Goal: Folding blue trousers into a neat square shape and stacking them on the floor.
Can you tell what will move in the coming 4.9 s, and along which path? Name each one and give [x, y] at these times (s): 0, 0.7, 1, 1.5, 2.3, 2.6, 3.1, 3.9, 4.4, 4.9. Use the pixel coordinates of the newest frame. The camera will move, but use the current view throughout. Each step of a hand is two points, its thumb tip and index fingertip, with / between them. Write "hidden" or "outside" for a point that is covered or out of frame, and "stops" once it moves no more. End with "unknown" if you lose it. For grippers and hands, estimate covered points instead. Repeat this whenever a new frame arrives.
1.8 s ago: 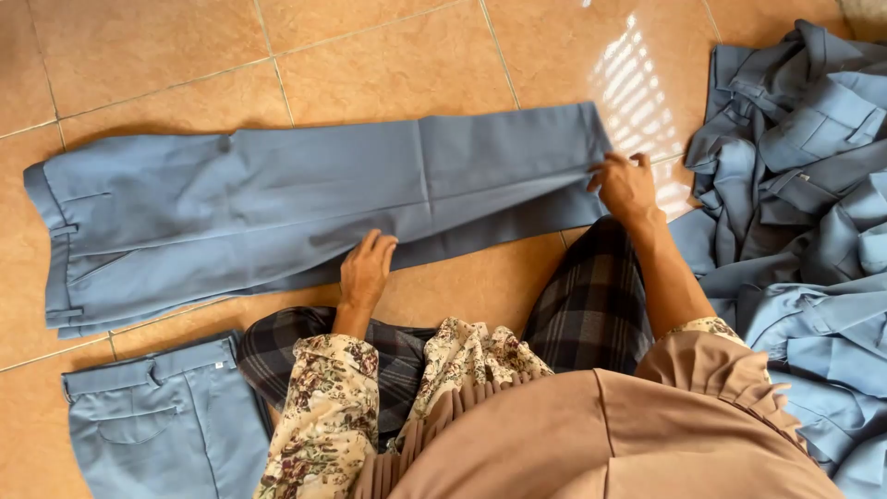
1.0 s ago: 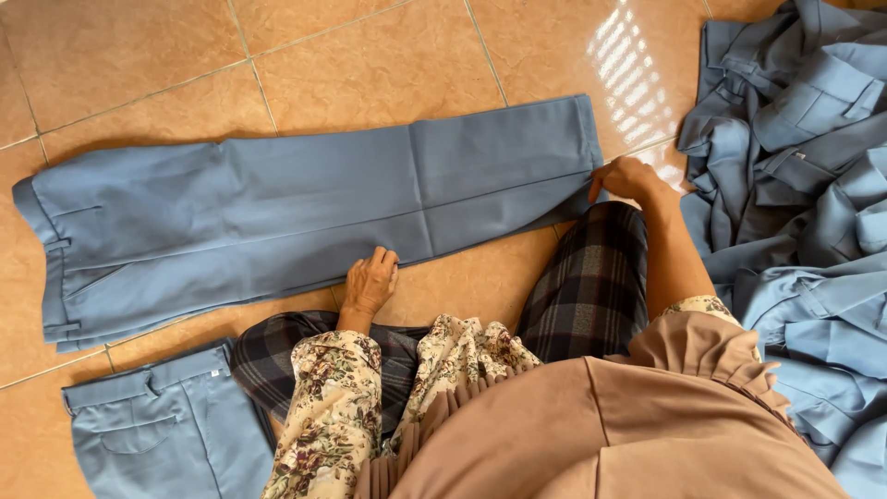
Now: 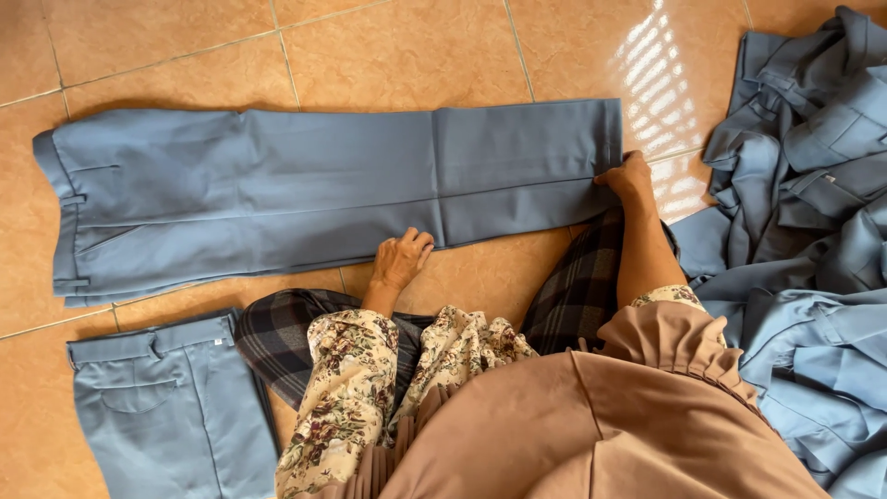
blue trousers: [330, 191] [340, 192] [392, 194] [341, 204] [330, 210] [325, 213] [325, 227] [339, 218] [383, 202] [450, 208]
left hand: [429, 246]/[426, 243] [454, 256]/[449, 217] [501, 261]/[506, 216] [385, 200]/[407, 194] [447, 226]/[440, 199] [376, 217]/[357, 196] [419, 185]/[409, 157] [406, 250]/[376, 225] [448, 241]/[422, 228] [529, 226]/[530, 228]
right hand: [596, 181]/[624, 160] [638, 151]/[633, 141] [694, 124]/[686, 99] [425, 188]/[443, 149] [425, 222]/[421, 197] [506, 202]/[519, 176] [468, 177]/[476, 144] [530, 214]/[550, 186] [576, 168]/[577, 149] [543, 167]/[559, 123]

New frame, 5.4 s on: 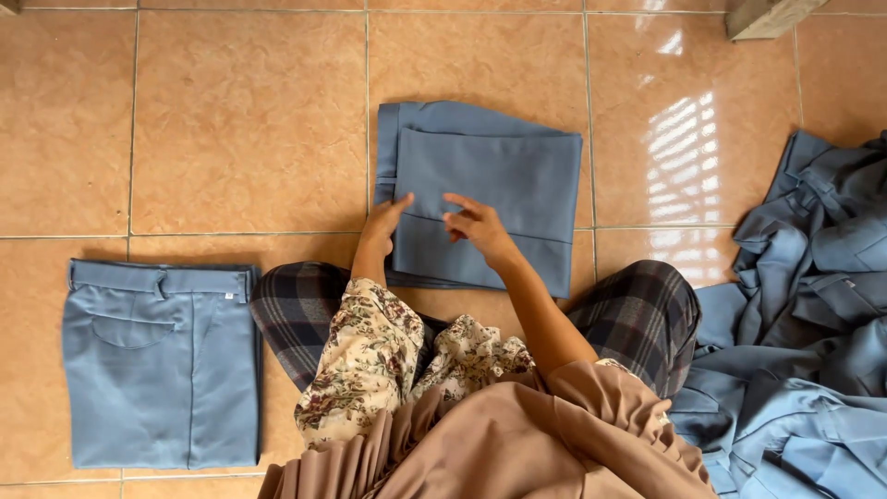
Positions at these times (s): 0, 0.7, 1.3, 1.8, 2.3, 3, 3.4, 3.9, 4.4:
blue trousers: [480, 198] [467, 189] [465, 193] [462, 191] [459, 194] [472, 226] [411, 261] [467, 205] [474, 201]
left hand: [409, 191]/[396, 198] [436, 199]/[427, 170] [412, 198]/[403, 174] [411, 197]/[401, 172] [413, 197]/[397, 175] [418, 245]/[378, 236] [369, 265]/[353, 256] [443, 193]/[429, 170] [389, 243]/[376, 236]
right hand: [443, 218]/[444, 198] [484, 200]/[486, 181] [527, 193]/[552, 174] [524, 152]/[547, 132] [492, 239]/[508, 206] [500, 318]/[518, 253] [490, 301]/[468, 278] [525, 252]/[542, 241] [538, 255]/[557, 235]

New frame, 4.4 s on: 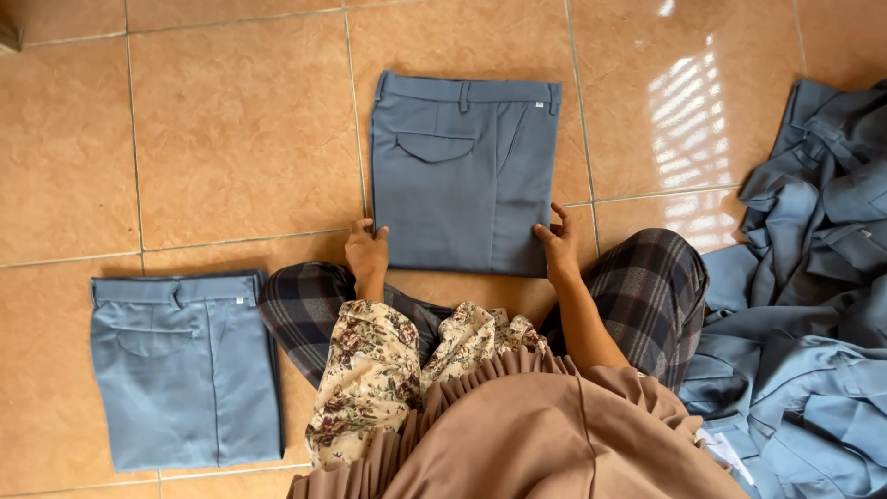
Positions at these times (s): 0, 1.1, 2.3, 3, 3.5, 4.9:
blue trousers: [464, 176] [460, 171] [374, 218] [158, 414] [178, 406] [177, 381]
left hand: [383, 229]/[370, 224] [419, 227]/[414, 228] [307, 271]/[304, 257] [203, 485]/[194, 498] [228, 478]/[212, 492] [337, 202]/[314, 183]
right hand: [535, 224]/[553, 202] [533, 236]/[554, 221] [478, 139]/[474, 139] [228, 323]/[234, 283] [240, 332]/[232, 290] [388, 192]/[401, 161]

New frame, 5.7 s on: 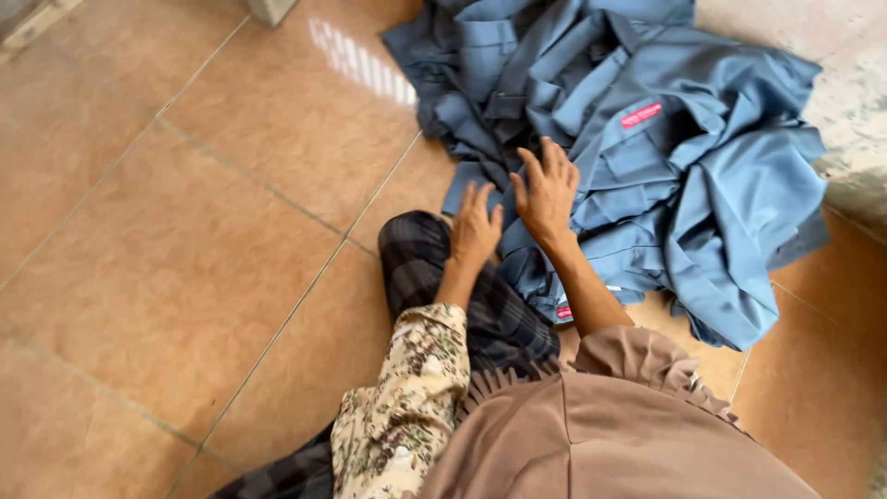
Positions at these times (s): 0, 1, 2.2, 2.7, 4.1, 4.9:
blue trousers: [665, 132] [609, 135] [559, 111] [533, 115] [453, 182] [235, 333]
left hand: [499, 210]/[491, 184] [426, 193]/[421, 187] [471, 230]/[461, 219] [316, 186]/[326, 181] [216, 302]/[202, 292] outside
right hand: [513, 176]/[522, 149] [426, 158]/[411, 122] [451, 45]/[449, 8] [355, 84]/[362, 75] [485, 215]/[493, 203] [279, 340]/[272, 333]

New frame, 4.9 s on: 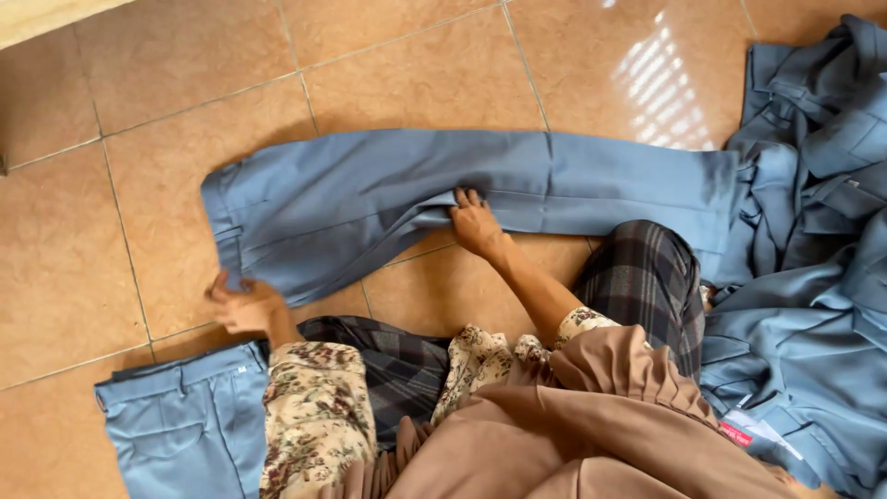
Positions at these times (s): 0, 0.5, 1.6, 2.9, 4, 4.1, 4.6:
blue trousers: [464, 191] [425, 194] [348, 223] [349, 228] [382, 236] [387, 238] [425, 223]
left hand: [243, 282]/[226, 274] [341, 257]/[349, 224] [434, 261]/[436, 247] [414, 270]/[421, 246] [466, 279]/[475, 268] [467, 280]/[480, 269] [534, 272]/[553, 247]
right hand: [458, 222]/[454, 211] [453, 231]/[452, 233] [575, 181]/[592, 169] [584, 193]/[604, 189] [643, 146]/[650, 149] [650, 144]/[650, 147] [652, 108]/[662, 74]

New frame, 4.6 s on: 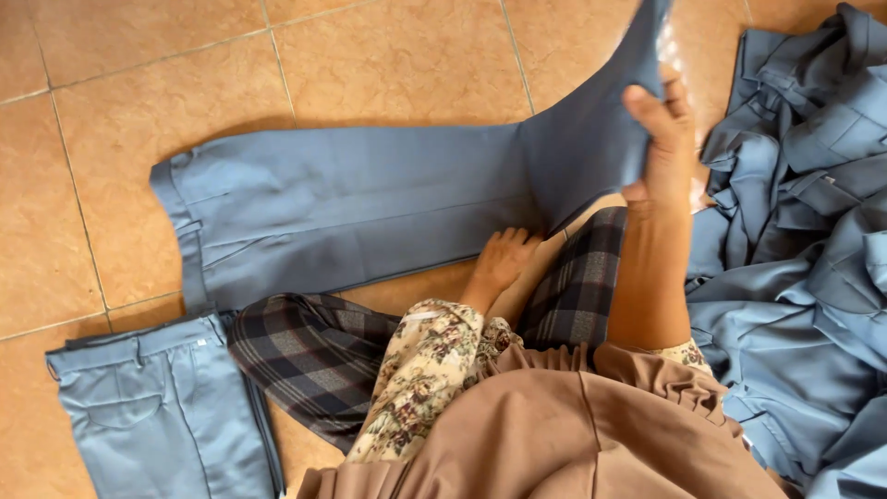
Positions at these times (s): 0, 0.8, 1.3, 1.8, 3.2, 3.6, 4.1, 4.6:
blue trousers: [409, 205] [359, 207] [357, 219] [368, 216] [438, 183] [435, 197] [422, 192] [429, 197]
left hand: [515, 261]/[535, 237] [393, 218]/[365, 187] [423, 227]/[402, 203] [411, 230]/[388, 209] [453, 196]/[463, 193] [372, 222]/[362, 220] [398, 218]/[380, 196] [408, 232]/[389, 212]
right hand: [634, 98]/[646, 66] [418, 198]/[412, 173] [531, 170]/[545, 144] [534, 154]/[545, 134] [463, 147]/[469, 138] [409, 226]/[404, 214] [400, 230]/[398, 203] [420, 210]/[417, 179]

